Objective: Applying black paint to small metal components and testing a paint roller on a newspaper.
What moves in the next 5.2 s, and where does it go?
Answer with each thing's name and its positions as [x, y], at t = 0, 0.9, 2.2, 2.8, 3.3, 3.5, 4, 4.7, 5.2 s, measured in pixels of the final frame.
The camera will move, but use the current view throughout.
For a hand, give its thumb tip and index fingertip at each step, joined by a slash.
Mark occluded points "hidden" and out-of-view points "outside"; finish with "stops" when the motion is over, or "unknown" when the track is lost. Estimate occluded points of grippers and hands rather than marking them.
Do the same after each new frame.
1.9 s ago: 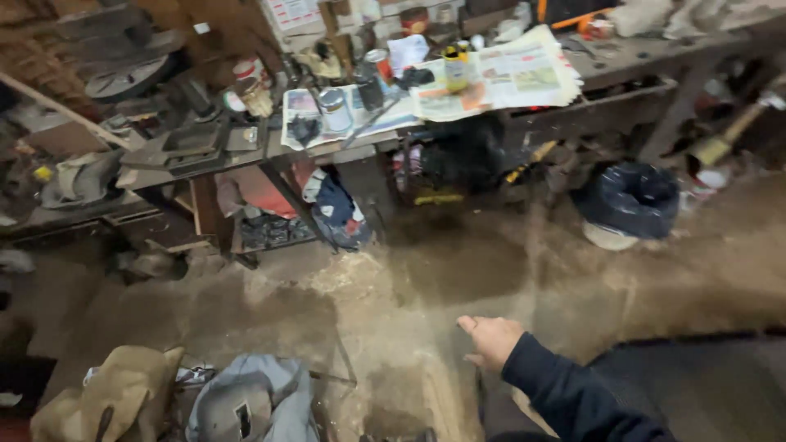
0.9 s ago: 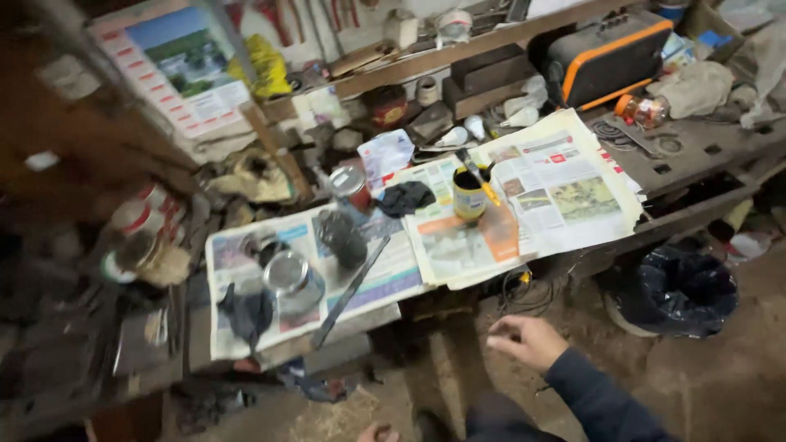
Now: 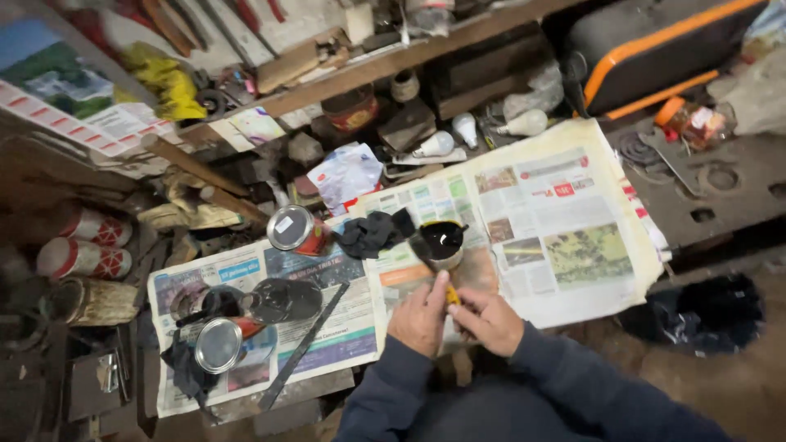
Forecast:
yellow-handled paintbrush: [429, 258] [428, 326] [424, 351] [419, 361] [231, 406] [107, 427] [155, 353] [208, 335] [173, 347]
left hand: [439, 305]/[442, 273] [412, 332]/[423, 324] [425, 375]/[426, 354] [408, 392]/[412, 369] outside/[226, 422] outside/[118, 440] [166, 351]/[163, 346] [200, 347]/[185, 336] [169, 372]/[151, 366]
right hand: [454, 307]/[450, 312] [526, 320]/[512, 326] [488, 343]/[484, 341] [485, 324]/[480, 328] [456, 383]/[459, 379] [440, 385]/[441, 382] [424, 411]/[428, 404] [395, 406]/[403, 400] [412, 400]/[424, 390]

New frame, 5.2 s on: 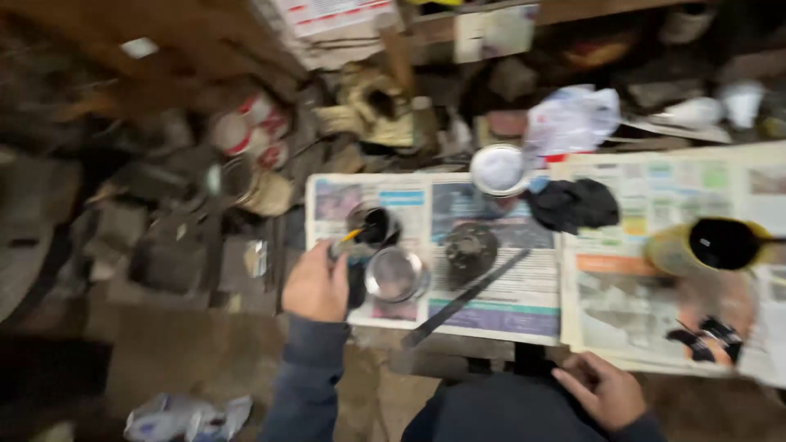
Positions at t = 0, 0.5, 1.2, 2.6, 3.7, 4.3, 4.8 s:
yellow-handled paintbrush: [356, 232] [358, 235] [367, 229] [342, 240] [344, 216] stops
small black paint roller: hidden hidden hidden hidden [343, 228] [346, 206] [347, 186]
left hand: [343, 256]/[329, 243] [363, 256]/[362, 246] [365, 248]/[366, 246] [343, 258]/[346, 249] [311, 231]/[316, 249] [310, 211]/[320, 232] [308, 194]/[320, 216]
right hand: [554, 374]/[570, 369] [536, 377]/[548, 373] [482, 360]/[490, 354] [391, 254]/[394, 207] [390, 339]/[395, 317] [375, 365]/[387, 357] [454, 407]/[473, 417]

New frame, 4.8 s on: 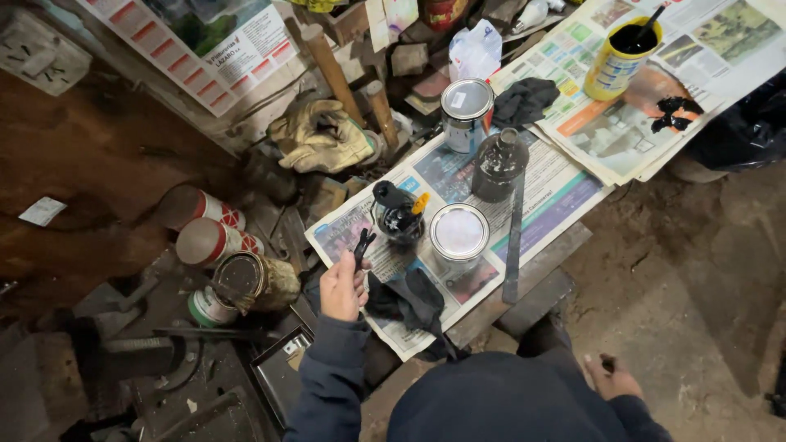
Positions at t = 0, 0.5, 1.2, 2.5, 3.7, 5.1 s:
small black paint roller: [373, 221] [379, 221] [385, 221] [390, 225] [393, 223] [402, 204]
left hand: [346, 254]/[368, 268] [355, 250]/[374, 264] [362, 253]/[381, 265] [369, 258]/[387, 268] [371, 249]/[382, 256] [384, 206]/[385, 222]
right hand: [588, 359]/[605, 354] [590, 366]/[614, 369] [587, 383]/[594, 381] [587, 390]/[594, 389] [436, 218]/[436, 199] [440, 232]/[428, 218]

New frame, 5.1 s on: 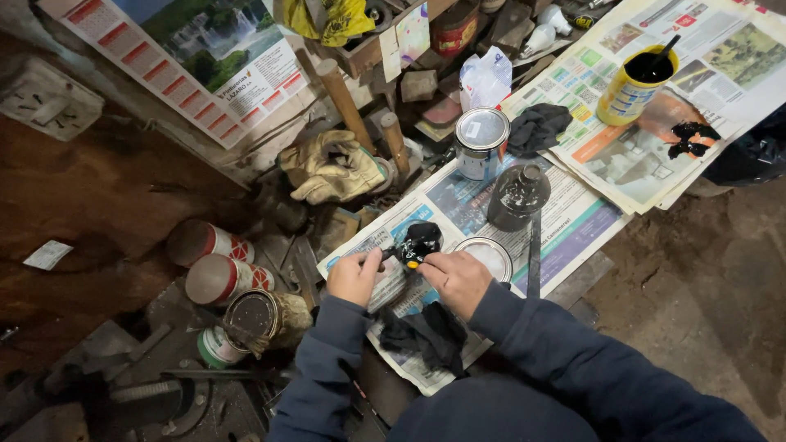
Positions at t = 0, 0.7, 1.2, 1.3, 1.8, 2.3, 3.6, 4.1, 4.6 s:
yellow-handled paintbrush: [414, 262] [419, 260] [422, 257] [422, 257] [421, 255] [448, 242] stops
small black paint roller: [397, 248] [394, 252] [398, 251] [397, 252] [395, 254] [387, 274] [402, 256] [392, 261] [390, 267]
left hand: [378, 251]/[380, 265] [372, 256]/[373, 258] [378, 264]/[377, 262] [375, 265]/[374, 261] [373, 268]/[371, 267] [386, 272]/[386, 271] [382, 266]/[381, 262] [374, 269]/[372, 265] [359, 278]/[367, 272]
right hand: [434, 279]/[421, 266] [439, 275]/[427, 264] [440, 273]/[432, 264] [441, 271]/[432, 262] [436, 270]/[434, 262] [429, 300]/[445, 240] [426, 286]/[438, 227] [426, 278]/[440, 225] [423, 284]/[437, 219]

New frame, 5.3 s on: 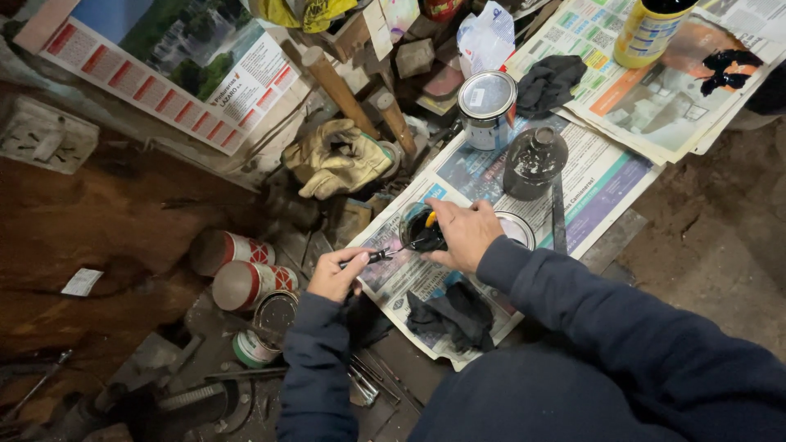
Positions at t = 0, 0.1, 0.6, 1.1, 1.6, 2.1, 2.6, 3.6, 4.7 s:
left hand: [366, 256]/[376, 254] [370, 256]/[380, 253] [375, 254]/[385, 253] [364, 252]/[374, 249] [363, 265]/[372, 257] [385, 285]/[384, 281] [390, 282]/[385, 284] [394, 269]/[387, 269] [394, 266]/[387, 265]
right hand: [425, 258]/[430, 201] [426, 258]/[432, 202] [430, 260]/[433, 200] [431, 256]/[438, 199] [433, 257]/[439, 198] [439, 277]/[405, 199] [435, 266]/[422, 218] [433, 267]/[419, 206] [436, 271]/[419, 201]

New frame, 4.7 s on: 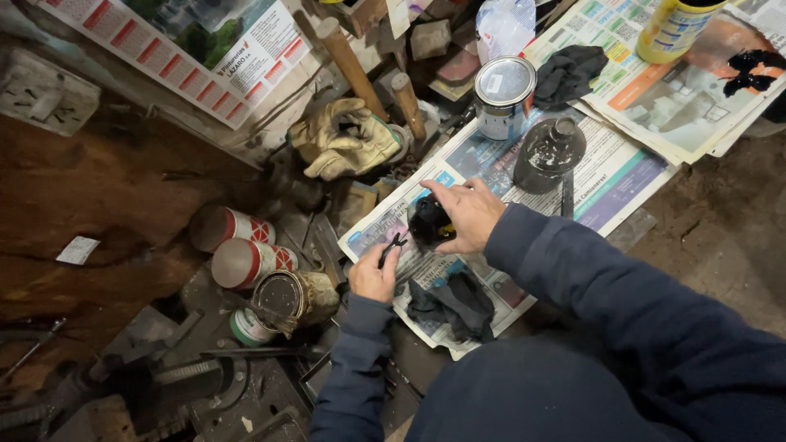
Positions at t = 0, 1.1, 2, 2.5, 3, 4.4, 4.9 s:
small black paint roller: [405, 231] [407, 246] [406, 244] [403, 242] [407, 249] stops
left hand: [396, 248]/[390, 247] [400, 269]/[394, 270] [397, 269]/[392, 267] [396, 267]/[390, 266] [399, 271]/[393, 271] [394, 278]/[388, 275] [398, 278]/[392, 275]
right hand: [440, 253]/[424, 181] [433, 238]/[432, 176] [441, 247]/[429, 189] [452, 251]/[444, 234] [457, 253]/[442, 218] [431, 250]/[431, 181] [428, 250]/[427, 179]

